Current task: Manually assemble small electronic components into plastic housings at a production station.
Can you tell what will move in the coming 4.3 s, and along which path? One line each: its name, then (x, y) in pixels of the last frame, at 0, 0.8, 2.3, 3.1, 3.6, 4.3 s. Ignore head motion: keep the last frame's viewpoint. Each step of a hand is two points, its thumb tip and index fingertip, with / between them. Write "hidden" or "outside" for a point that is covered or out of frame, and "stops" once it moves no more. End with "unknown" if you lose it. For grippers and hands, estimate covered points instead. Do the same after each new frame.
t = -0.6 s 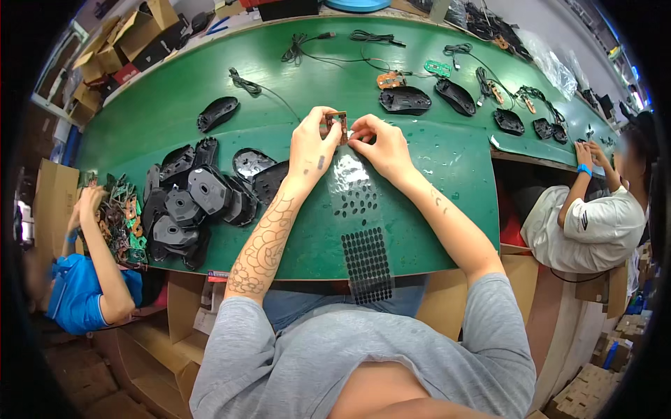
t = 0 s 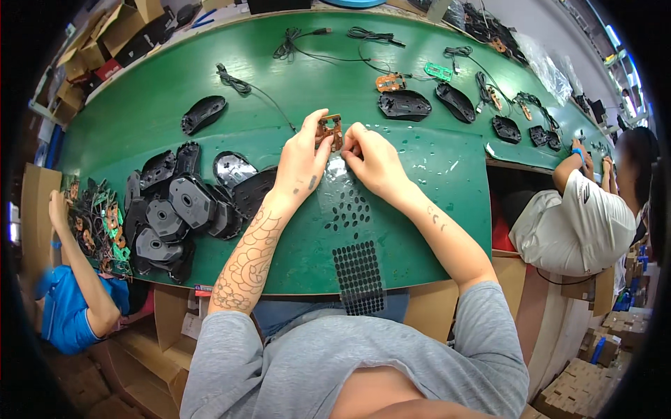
orange circuit board with attached black cable: (330, 132) (345, 143) (365, 124) (346, 141) (345, 143) (338, 141)
left hand: (328, 143)/(326, 115) (338, 150)/(338, 128) (319, 165)/(323, 149) (327, 140)/(308, 141) (328, 143)/(310, 145) (320, 141)/(312, 127)
right hand: (351, 155)/(353, 147) (361, 133)/(374, 135) (379, 122)/(388, 119) (359, 139)/(372, 128) (357, 143)/(372, 132) (353, 142)/(368, 131)

